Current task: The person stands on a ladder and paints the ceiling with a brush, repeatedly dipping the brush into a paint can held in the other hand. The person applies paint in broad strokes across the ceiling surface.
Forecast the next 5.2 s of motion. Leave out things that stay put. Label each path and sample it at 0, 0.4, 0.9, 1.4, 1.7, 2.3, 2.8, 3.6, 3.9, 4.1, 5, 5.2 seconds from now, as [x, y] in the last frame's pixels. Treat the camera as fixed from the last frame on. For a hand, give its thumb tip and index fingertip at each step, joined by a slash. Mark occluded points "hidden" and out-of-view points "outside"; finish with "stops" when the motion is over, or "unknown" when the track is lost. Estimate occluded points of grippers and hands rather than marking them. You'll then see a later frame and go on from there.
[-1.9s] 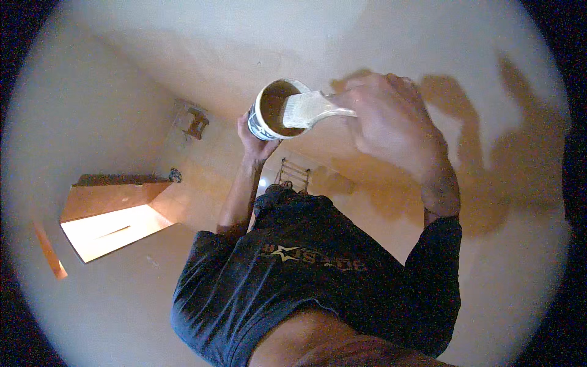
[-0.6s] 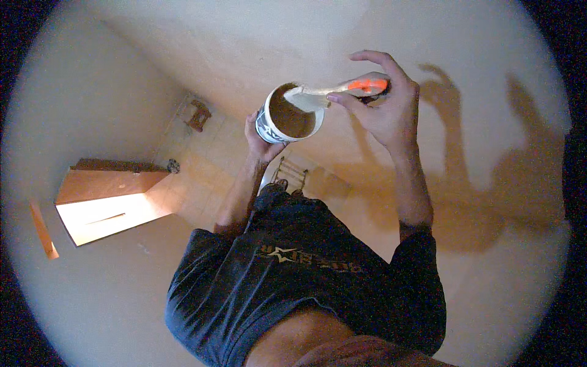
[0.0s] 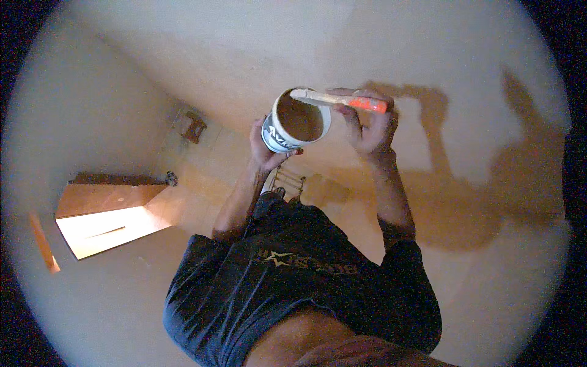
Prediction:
white paint can with dark label: [296, 120] [299, 121] [288, 116] [276, 94] [283, 98] [270, 123] [263, 122] [265, 125] [263, 121] [259, 119] stops
paintbrush with orange-tipped handle: [338, 100] [348, 106] [340, 106] [323, 90] [323, 60] hidden hidden hidden hidden hidden hidden hidden
left hand: [261, 115]/[290, 110] [261, 116]/[290, 111] [251, 113]/[280, 109] [245, 96]/[272, 91] [248, 96]/[274, 91] [238, 125]/[264, 117] [234, 126]/[259, 116] [236, 132]/[259, 119] [236, 129]/[257, 119] [234, 130]/[251, 118] [231, 131]/[252, 120] [227, 133]/[246, 120]
right hand: [339, 102]/[348, 95] [371, 93]/[376, 91] [341, 104]/[341, 98] [317, 92]/[318, 84] [326, 58]/[316, 43] unknown

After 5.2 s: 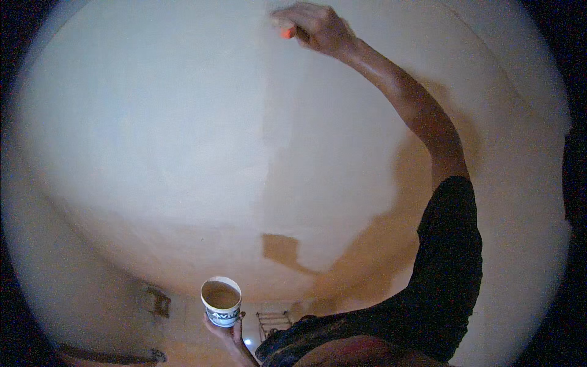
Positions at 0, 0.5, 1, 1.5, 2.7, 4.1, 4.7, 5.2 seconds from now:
white paint can with dark label: [221, 301] [230, 305] [230, 309] [230, 312] [227, 323] [232, 338] [246, 308] [250, 294]
paintbrush with orange-tipped handle: [283, 25] [316, 12] [321, 55] [317, 112] [322, 145] [276, 208] [285, 256] [252, 288]
left hand: [203, 316]/[212, 301] [215, 320]/[217, 306] [209, 322]/[214, 309] [207, 320]/[216, 309] [207, 329]/[213, 319] [210, 338]/[217, 326] [218, 313]/[229, 299] [225, 298]/[239, 283]
right hand: [289, 11]/[280, 0] [299, 8]/outside [296, 89]/[282, 72] [298, 131]/[286, 120] [292, 159]/[286, 154] [276, 205]/[271, 203] [279, 264]/[278, 252] [255, 290]/[245, 283]

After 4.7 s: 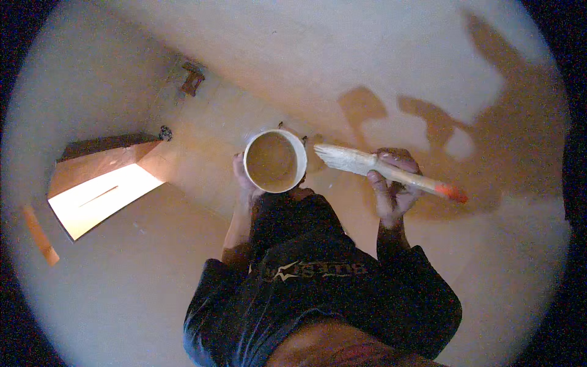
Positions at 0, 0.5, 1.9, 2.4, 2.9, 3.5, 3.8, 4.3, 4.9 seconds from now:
white paint can with dark label: [275, 161] [292, 149] [304, 128] [282, 128] [228, 155] [212, 173] [208, 174] [220, 172] [222, 172]
paintbrush with orange-tipped handle: [385, 170] [303, 159] [337, 196] [484, 161] [331, 121] [319, 106] [339, 92] [335, 105] [562, 155]
left hand: [237, 151]/[262, 136] [257, 139]/[288, 125] [261, 120]/[292, 115] [244, 129]/[269, 119] [199, 162]/[216, 149] [189, 178]/[203, 165] [187, 180]/[203, 165] [197, 178]/[213, 162] [200, 180]/[217, 162]
right hand: [367, 170]/[382, 157] [304, 162]/[298, 148] [329, 179]/[335, 178] [434, 98]/[439, 82] [333, 119]/[325, 105] [326, 104]/[315, 99] [341, 97]/[338, 83] [344, 100]/[336, 89] [495, 71]/[500, 51]

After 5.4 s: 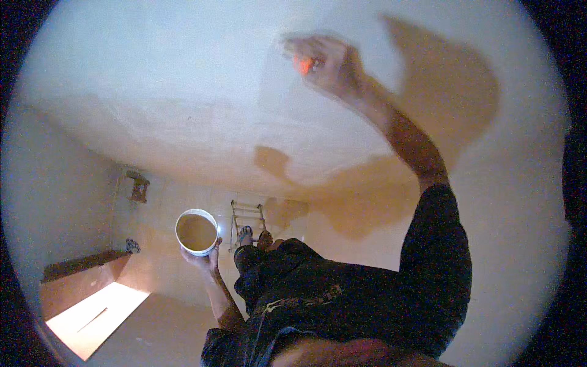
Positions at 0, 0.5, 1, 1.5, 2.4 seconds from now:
white paint can with dark label: [197, 232] [196, 230] [194, 233] [186, 237] [188, 239]
paintbrush with orange-tipped handle: [294, 55] [282, 80] hidden hidden hidden
right hand: [304, 53]/[291, 40] [288, 73]/[277, 69] outside unknown

